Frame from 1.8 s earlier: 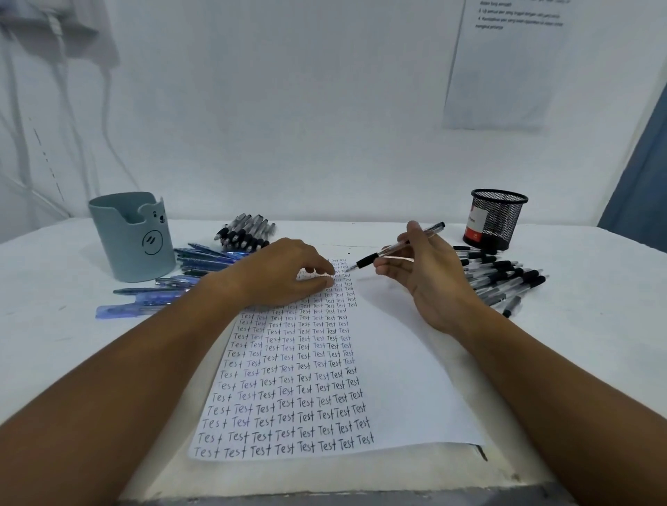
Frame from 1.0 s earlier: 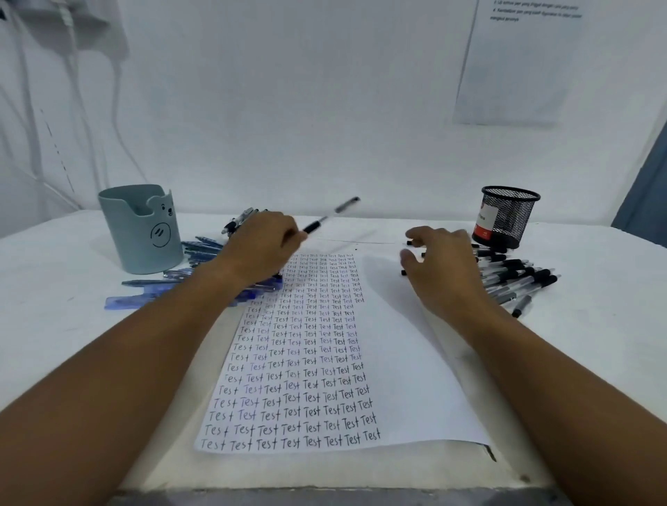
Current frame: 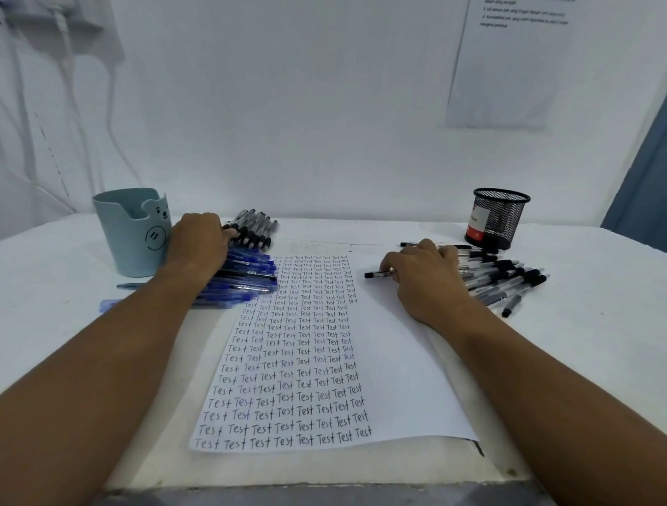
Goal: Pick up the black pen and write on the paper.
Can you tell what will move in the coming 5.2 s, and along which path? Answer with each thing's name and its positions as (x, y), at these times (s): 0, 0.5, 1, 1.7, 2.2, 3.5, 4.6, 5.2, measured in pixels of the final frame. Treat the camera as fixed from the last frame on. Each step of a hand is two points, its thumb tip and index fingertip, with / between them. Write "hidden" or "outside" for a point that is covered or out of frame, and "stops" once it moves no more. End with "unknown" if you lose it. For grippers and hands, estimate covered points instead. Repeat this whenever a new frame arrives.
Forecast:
black pen with clear barrel: (394, 274) (376, 249) (416, 254) (403, 253) (390, 256) (388, 256) (391, 259) (403, 249)
left hand: (234, 226)/(214, 240) (256, 216)/(240, 227) (329, 268)/(323, 265) (332, 284)/(330, 282) stops
right hand: (406, 268)/(382, 260) (378, 253)/(365, 239) (412, 232)/(406, 193) (406, 224)/(402, 244) (359, 286)/(373, 264) (360, 291)/(373, 270) (363, 291)/(374, 270) (373, 255)/(384, 259)

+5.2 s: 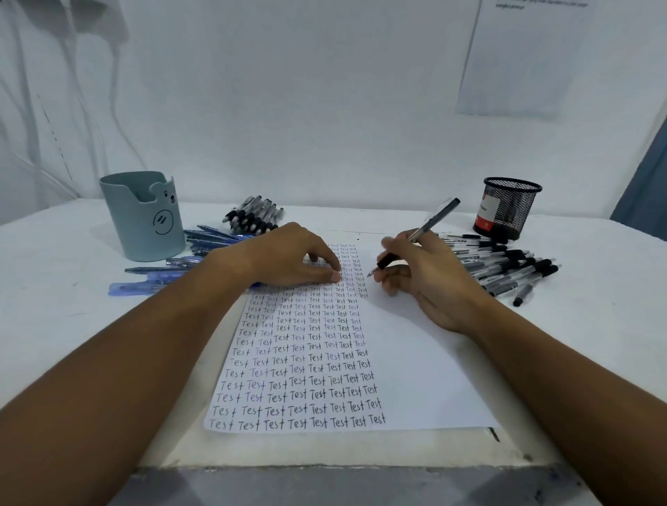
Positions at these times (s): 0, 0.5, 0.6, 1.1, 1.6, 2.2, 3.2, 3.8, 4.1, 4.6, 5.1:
black pen with clear barrel: (415, 236) (410, 236) (409, 236) (409, 235) (370, 214) (226, 198) (236, 212) hidden hidden hidden hidden
black pen with clear barrel: hidden hidden hidden hidden hidden hidden (406, 267) (385, 237) (432, 242) (426, 249) (406, 247)
left hand: (341, 273)/(342, 269) (341, 272)/(342, 269) (341, 272)/(342, 268) (352, 270)/(355, 247) (329, 230)/(325, 235) (213, 207)/(205, 221) (204, 227)/(204, 230) (245, 193)/(240, 203) (319, 237)/(321, 237) (337, 262)/(340, 256) (339, 275)/(344, 267)
right hand: (383, 241)/(395, 246) (416, 216)/(420, 222) (424, 210)/(418, 222) (422, 217)/(440, 212) (422, 215)/(425, 225) (439, 262)/(433, 249) (408, 268)/(388, 258) (386, 237)/(372, 223) (425, 212)/(419, 174) (420, 227)/(426, 202) (376, 269)/(398, 243)

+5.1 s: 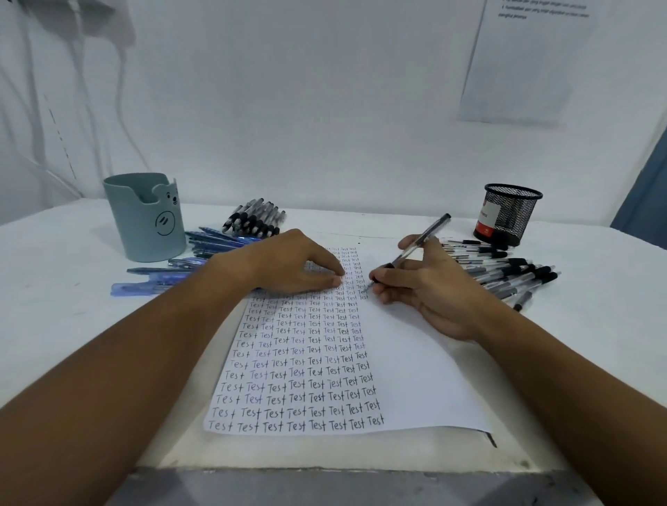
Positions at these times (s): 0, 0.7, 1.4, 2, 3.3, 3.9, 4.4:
black pen with clear barrel: (406, 252) (401, 253) (405, 255) (402, 253) (416, 251) (412, 242) (405, 236)
left hand: (340, 279)/(345, 271) (340, 278)/(346, 271) (339, 279)/(345, 271) (339, 279)/(345, 271) (340, 281)/(347, 273) (337, 274)/(341, 269) (356, 272)/(355, 262)
right hand: (376, 273)/(399, 248) (370, 285)/(382, 263) (372, 284)/(387, 264) (373, 285)/(386, 266) (382, 265)/(398, 256) (423, 218)/(415, 236) (408, 217)/(404, 232)

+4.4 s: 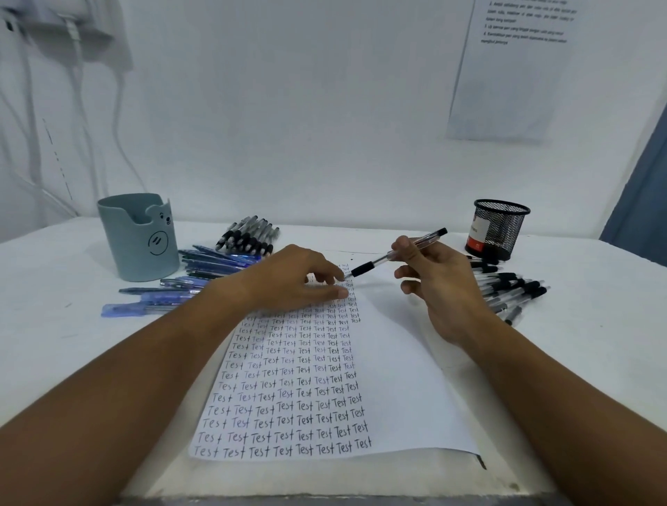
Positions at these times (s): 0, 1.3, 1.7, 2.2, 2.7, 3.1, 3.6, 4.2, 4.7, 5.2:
black pen with clear barrel: (395, 254) (234, 229) hidden hidden hidden hidden hidden hidden hidden hidden
black pen with clear barrel: hidden hidden (406, 291) (400, 263) (439, 265) (418, 261) (395, 275) (394, 278) (392, 279) (397, 277)
left hand: (347, 289)/(346, 279) (235, 239)/(223, 250) (252, 233)/(234, 229) (301, 258)/(289, 257) (319, 279)/(320, 275) (331, 290)/(336, 283) (335, 298)/(353, 289) stops
right hand: (397, 236)/(394, 250) (440, 281)/(428, 271) (400, 274)/(377, 265) (407, 260)/(394, 253) (438, 242)/(434, 207) (415, 238)/(414, 235) (367, 293)/(383, 271) (362, 309)/(381, 284) (361, 312)/(379, 286) (365, 308)/(383, 282)

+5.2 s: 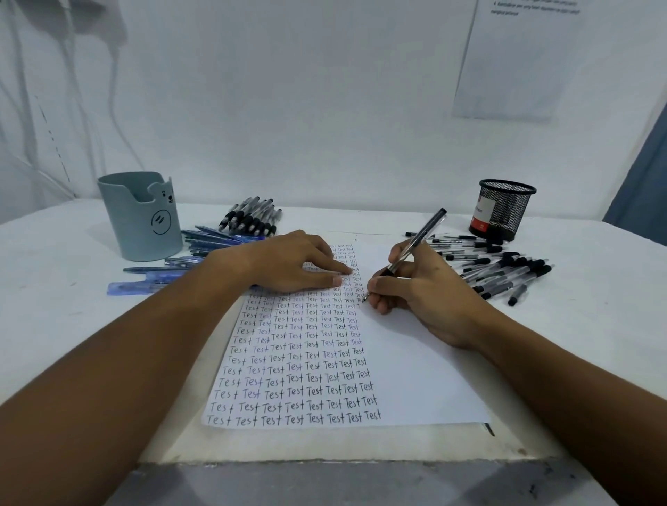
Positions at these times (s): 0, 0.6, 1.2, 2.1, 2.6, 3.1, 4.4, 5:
black pen with clear barrel: (404, 255) (402, 252) (406, 253) (416, 244) (415, 245) (409, 241) hidden hidden
black pen with clear barrel: hidden hidden hidden hidden hidden hidden (421, 269) (401, 266)
left hand: (342, 278)/(355, 271) (341, 278)/(354, 271) (342, 278)/(355, 270) (341, 275)/(350, 267) (351, 274)/(358, 262) (359, 265)/(358, 266) (272, 222)/(265, 231) (273, 230)/(263, 234)
right hand: (372, 285)/(390, 260) (372, 287)/(388, 261) (375, 285)/(392, 261) (415, 232)/(402, 247) (427, 220)/(421, 232) (415, 222)/(408, 236) (431, 264)/(414, 251) (408, 259)/(390, 247)

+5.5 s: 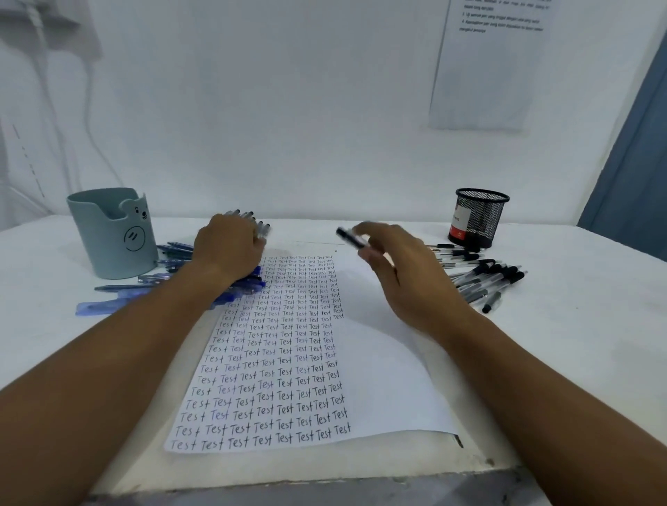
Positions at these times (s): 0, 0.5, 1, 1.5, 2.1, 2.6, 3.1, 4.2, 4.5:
black pen with clear barrel: (370, 249) (428, 272) (387, 261) (374, 269) (372, 268) (372, 270) (372, 269) (378, 267) (378, 265)
left hand: (261, 233)/(255, 248) (315, 270)/(309, 271) (327, 289)/(330, 280) (327, 295)/(334, 282) stops
right hand: (368, 246)/(355, 229) (416, 238)/(413, 210) (385, 239)/(392, 250) (343, 305)/(356, 283) (342, 305)/(355, 284) (340, 304)/(355, 286) (344, 307)/(355, 287) (347, 305)/(360, 282) (347, 300)/(361, 283)

